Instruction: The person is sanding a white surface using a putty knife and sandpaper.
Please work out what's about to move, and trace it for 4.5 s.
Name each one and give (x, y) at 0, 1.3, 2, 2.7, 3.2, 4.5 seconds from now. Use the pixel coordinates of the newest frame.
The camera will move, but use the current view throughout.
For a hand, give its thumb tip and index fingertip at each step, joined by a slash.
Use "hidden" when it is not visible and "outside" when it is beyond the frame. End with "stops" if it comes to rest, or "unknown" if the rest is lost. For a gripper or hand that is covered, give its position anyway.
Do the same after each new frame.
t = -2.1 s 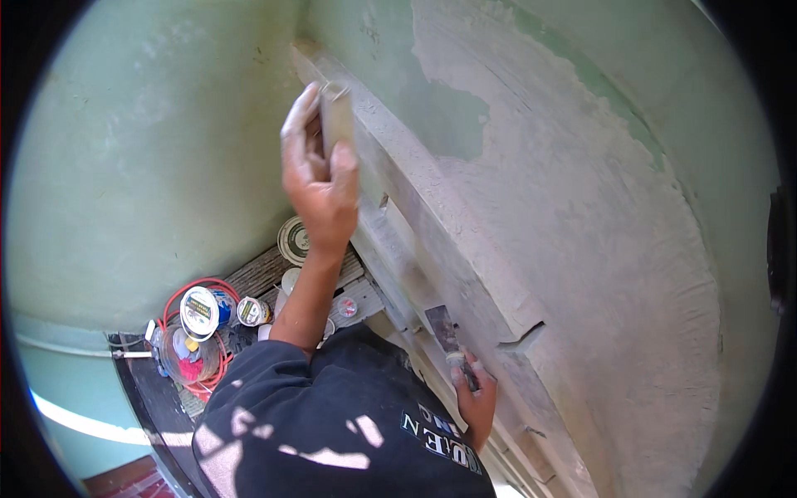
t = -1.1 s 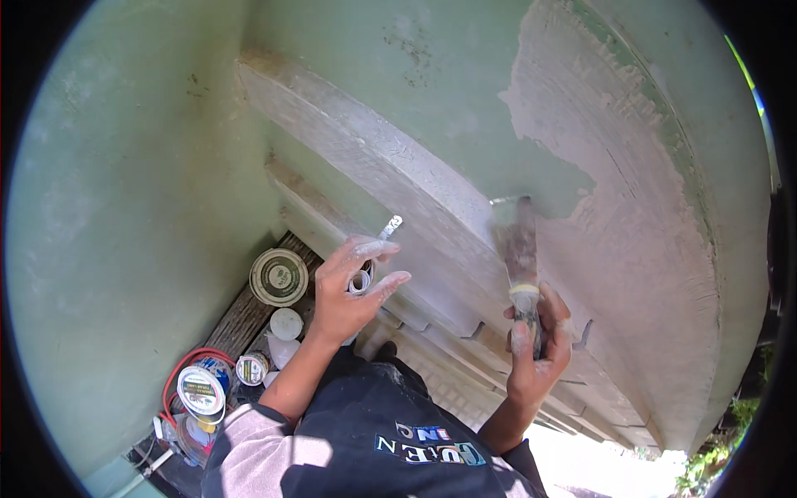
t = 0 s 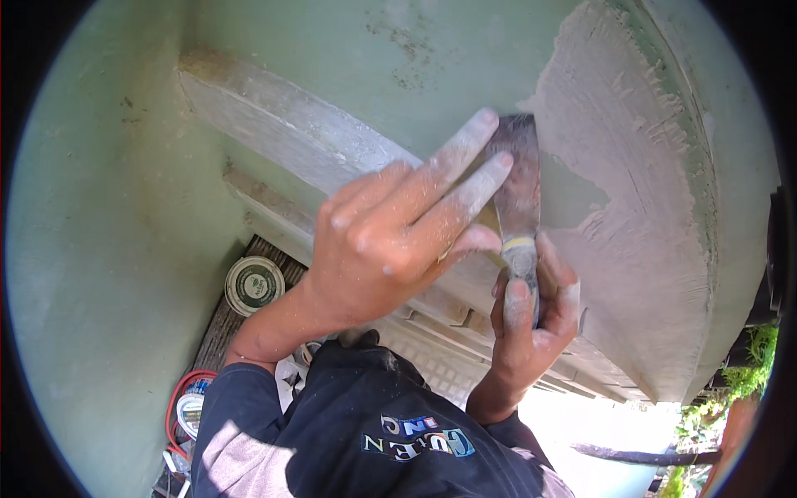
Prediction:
putty knife with gray handle: (518, 222) (518, 197) (522, 184) (520, 177) (504, 205) (523, 154)
left hand: (475, 242)/(497, 168) (467, 226)/(494, 144) (466, 210)/(502, 128) (462, 202)/(495, 114) (454, 217)/(483, 142) (456, 163)/(507, 86)
right hand: (512, 280)/(539, 239) (506, 265)/(539, 223) (503, 255)/(536, 211) (505, 251)/(538, 203) (500, 259)/(521, 209) (505, 222)/(525, 170)

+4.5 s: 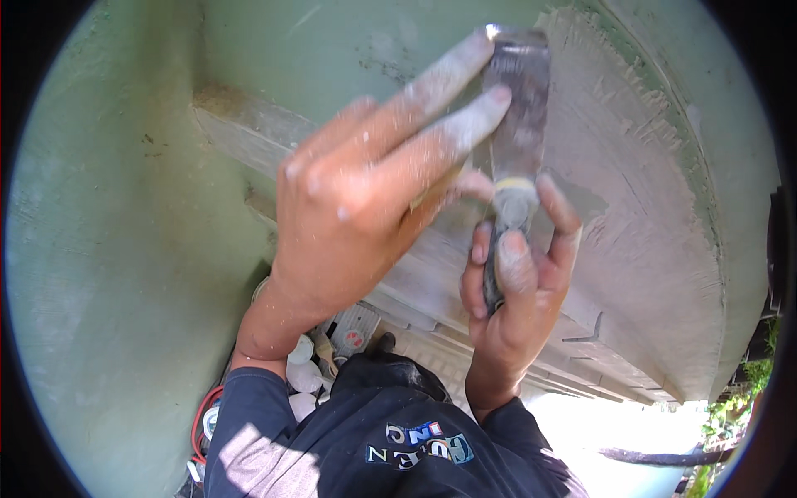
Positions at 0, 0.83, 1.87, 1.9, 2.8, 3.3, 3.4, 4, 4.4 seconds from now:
putty knife with gray handle: (516, 167) (516, 160) (529, 130) (533, 134) (523, 160) (529, 145) (520, 163) (531, 171) (536, 169)
rolled sandpaper: hidden hidden (435, 147) (439, 149) (427, 191) (427, 182) (426, 199) (434, 208) (439, 212)
left hand: (453, 181)/(491, 103) (471, 198)/(500, 100) (487, 193)/(501, 86) (488, 192)/(504, 85) (479, 198)/(508, 99) (485, 195)/(506, 90) (480, 204)/(499, 103) (490, 222)/(514, 112) (504, 225)/(524, 114)
right hand: (503, 234)/(523, 180) (512, 224)/(532, 167) (531, 199)/(542, 138) (532, 206)/(542, 143) (518, 221)/(536, 161) (528, 215)/(538, 152) (522, 223)/(534, 163) (522, 240)/(542, 176) (532, 240)/(538, 181)

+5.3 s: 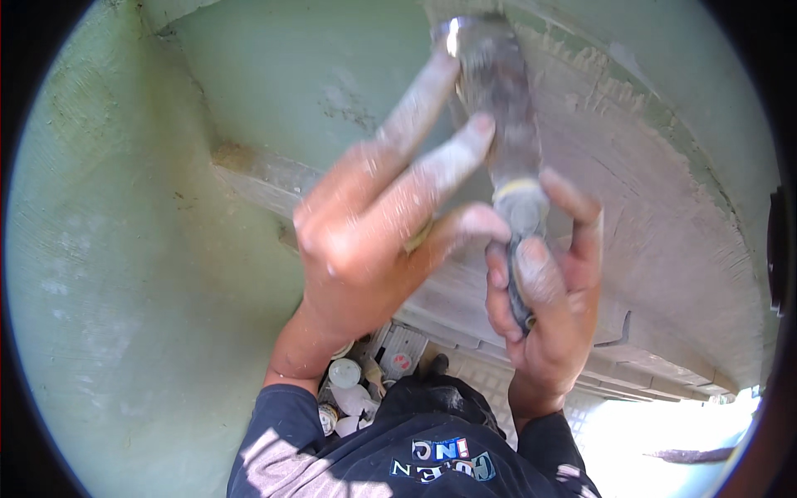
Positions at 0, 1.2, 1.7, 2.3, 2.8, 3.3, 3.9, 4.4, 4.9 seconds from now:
putty knife with gray handle: (514, 169) (525, 165) (503, 335) (545, 350) (552, 353) (537, 362) (542, 349) (568, 311) (573, 295)
rolled sandpaper: (418, 237) (424, 230) (356, 263) (378, 344) (384, 364) (421, 404) (488, 378) (514, 357) hidden
left hand: (489, 229)/(477, 129) (500, 233)/(491, 139) (358, 217)/(324, 151) (577, 323)/(638, 297) (357, 344)/(357, 342) (384, 379)/(389, 368) (528, 375)/(506, 330) (560, 355)/(545, 299) (560, 350)/(562, 280)
right hand: (521, 237)/(532, 173) (532, 241)/(537, 180) (513, 377)/(521, 346) (556, 380)/(557, 355) (568, 379)/(562, 351) (556, 388)/(554, 361) (554, 388)/(557, 352) (574, 357)/(588, 318) (575, 340)/(586, 304)

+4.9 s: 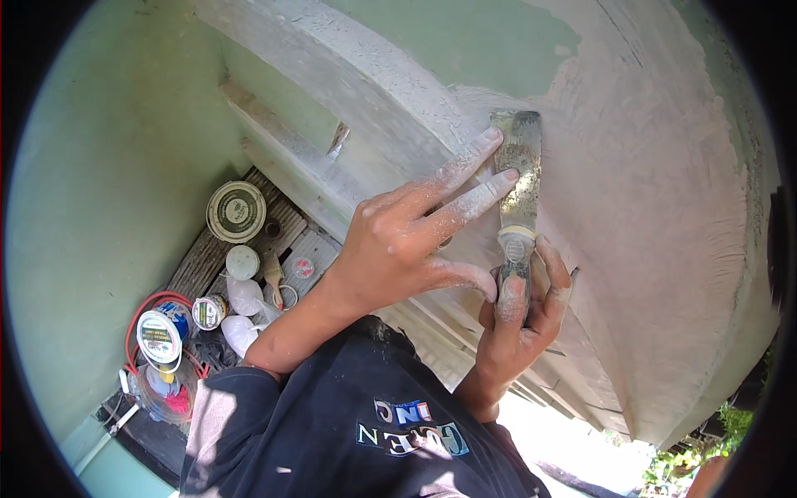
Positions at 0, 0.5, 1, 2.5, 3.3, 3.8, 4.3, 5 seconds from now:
putty knife with gray handle: (518, 218) (514, 214) (502, 171) (486, 204) (490, 191) (490, 201) (482, 211) (482, 205)
left hand: (484, 283)/(514, 178) (483, 291)/(512, 176) (477, 273)/(500, 136) (447, 269)/(495, 162) (447, 250)/(504, 154) (447, 257)/(507, 153) (435, 270)/(485, 170) (436, 251)/(498, 153)
right hand: (504, 280)/(528, 245) (497, 283)/(519, 254) (493, 252)/(524, 219) (471, 259)/(497, 234) (476, 252)/(499, 227) (476, 256)/(493, 228) (464, 261)/(486, 235) (465, 255)/(485, 227)

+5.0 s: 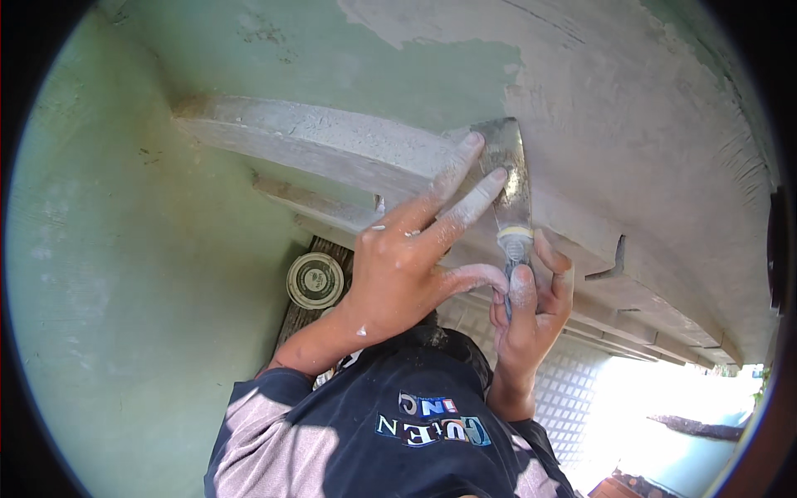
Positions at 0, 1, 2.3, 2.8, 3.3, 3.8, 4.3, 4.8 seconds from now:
putty knife with gray handle: (513, 218) (508, 191) (511, 182) (516, 197) (513, 207) (529, 201) (525, 205) (512, 131)
left hand: (489, 271)/(504, 173) (484, 253)/(507, 154) (482, 246)/(500, 139) (486, 255)/(510, 157) (482, 266)/(510, 171) (500, 251)/(527, 150) (494, 256)/(516, 164) (490, 208)/(490, 93)
right hand: (515, 266)/(526, 232) (518, 246)/(526, 210) (516, 241)/(526, 202) (517, 241)/(530, 208) (510, 260)/(522, 227) (530, 255)/(540, 217) (529, 254)/(545, 213) (522, 208)/(527, 168)

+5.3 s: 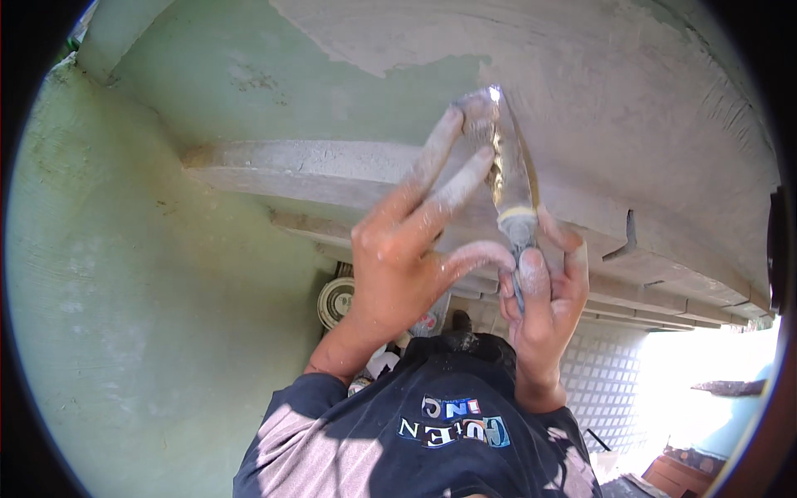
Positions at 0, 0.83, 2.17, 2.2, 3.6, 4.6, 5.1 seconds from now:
putty knife with gray handle: (514, 199) (489, 188) (499, 184) (499, 184) (548, 217) (538, 194) (553, 217)
left hand: (498, 251)/(492, 148) (484, 267)/(463, 148) (487, 260)/(463, 148) (487, 259)/(462, 147) (538, 296)/(540, 193) (542, 285)/(514, 172) (544, 291)/(525, 185)
right hand: (527, 248)/(537, 204) (505, 242)/(510, 198) (506, 244)/(515, 202) (505, 244)/(515, 203) (548, 275)/(563, 238) (546, 248)/(562, 209) (549, 282)/(573, 233)

